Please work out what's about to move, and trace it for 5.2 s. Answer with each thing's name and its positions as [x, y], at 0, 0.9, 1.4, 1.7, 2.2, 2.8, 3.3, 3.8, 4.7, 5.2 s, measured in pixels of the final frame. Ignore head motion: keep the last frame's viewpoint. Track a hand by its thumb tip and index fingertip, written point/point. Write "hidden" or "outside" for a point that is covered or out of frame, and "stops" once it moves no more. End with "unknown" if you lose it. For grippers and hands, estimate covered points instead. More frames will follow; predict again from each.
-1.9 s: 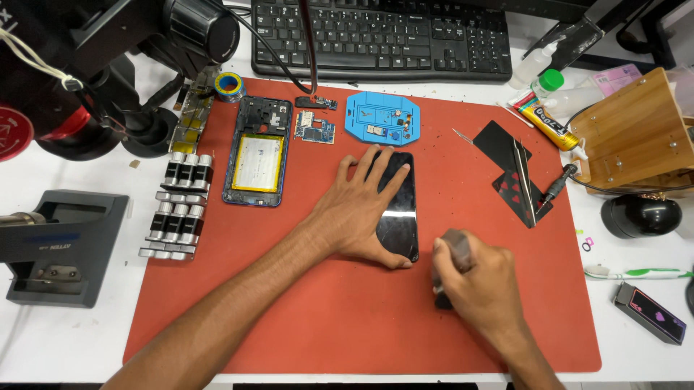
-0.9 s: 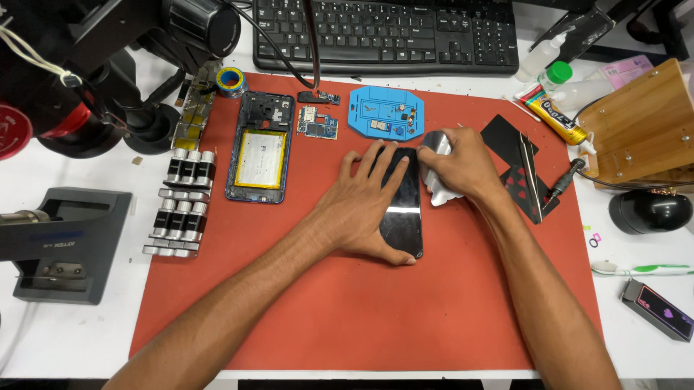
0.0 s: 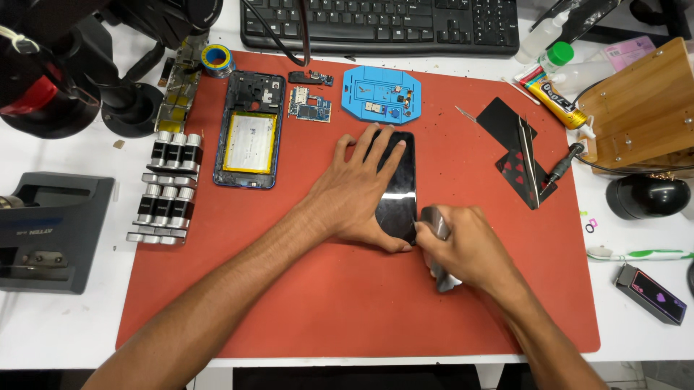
flat metal pry tool: [438, 248] [452, 167] [436, 150] [437, 150] [435, 175] [440, 249] [443, 258] [443, 253] [437, 230] [432, 198]
right hand: [413, 232]/[424, 245] [430, 145]/[442, 164] [420, 129]/[424, 135] [421, 131]/[426, 138] [418, 157]/[425, 163] [420, 232]/[428, 249] [419, 246]/[424, 260] [426, 237]/[430, 254] [417, 212]/[426, 230] [415, 181]/[423, 197]

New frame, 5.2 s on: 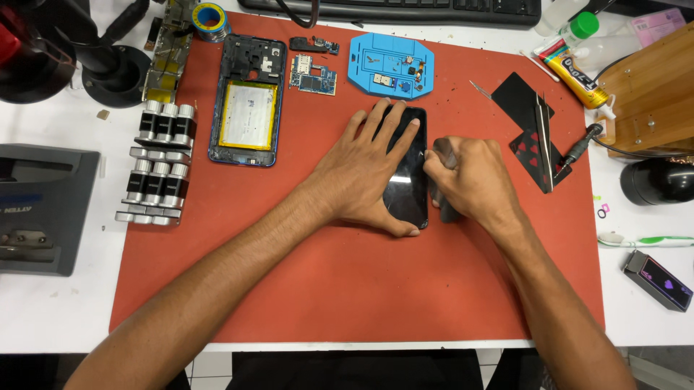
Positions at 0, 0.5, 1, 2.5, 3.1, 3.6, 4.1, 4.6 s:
flat metal pry tool: [444, 179] [445, 127] [444, 172] [445, 149] [446, 211] [447, 235] [446, 188] [445, 175]
right hand: [426, 160]/[433, 178] [428, 104]/[437, 116] [426, 151]/[437, 163] [425, 129]/[439, 144] [427, 188]/[440, 206] [426, 213]/[441, 238] [424, 165]/[439, 186] [426, 152]/[438, 164]

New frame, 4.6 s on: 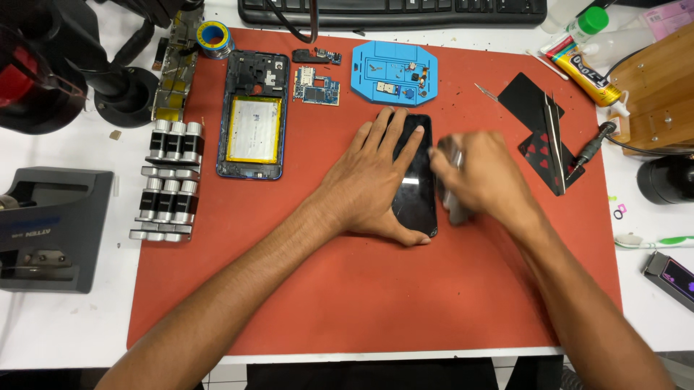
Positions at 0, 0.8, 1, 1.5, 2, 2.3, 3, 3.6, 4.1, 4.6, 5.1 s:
black phone screen: [407, 175] [407, 175] [407, 175] [407, 175] [407, 175] [407, 175] [407, 175] [407, 174] [394, 177] [370, 184] [370, 183]
flat metal pry tool: [452, 180] [464, 173] [458, 184] [465, 182] [467, 176] [465, 172] [474, 162] [476, 163] [493, 155] [482, 164] [480, 170]
left hand: [428, 243]/[420, 130] [428, 187]/[430, 133] [430, 176]/[430, 144] [430, 176]/[435, 172] [424, 167]/[416, 181] [423, 165]/[419, 175] [410, 155]/[399, 164] [434, 176]/[376, 127] [416, 200]/[398, 121] [377, 221]/[416, 152] [400, 218]/[413, 156]
right hand: [432, 157]/[445, 168] [441, 163]/[447, 156] [440, 162]/[447, 172] [437, 166]/[444, 174] [432, 171]/[440, 172] [434, 172]/[438, 159] [454, 156]/[457, 152] [452, 145]/[454, 147] [472, 141]/[473, 142] [465, 146]/[461, 147] [456, 151]/[459, 153]

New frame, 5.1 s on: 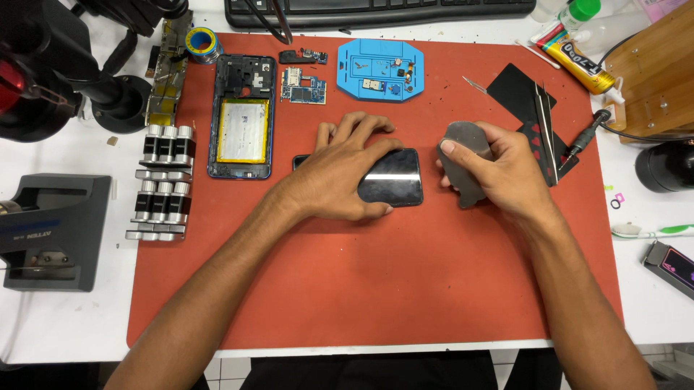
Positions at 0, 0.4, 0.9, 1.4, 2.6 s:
flat metal pry tool: [465, 164] [459, 162] [444, 165] [440, 165] [437, 177]
left hand: [388, 213]/[399, 152] [404, 211]/[399, 152] [407, 210]/[402, 151] stops
right hand: [441, 145]/[444, 147] [438, 142]/[444, 151] [424, 152]/[427, 162] [418, 151]/[424, 160] [414, 167]/[416, 168]

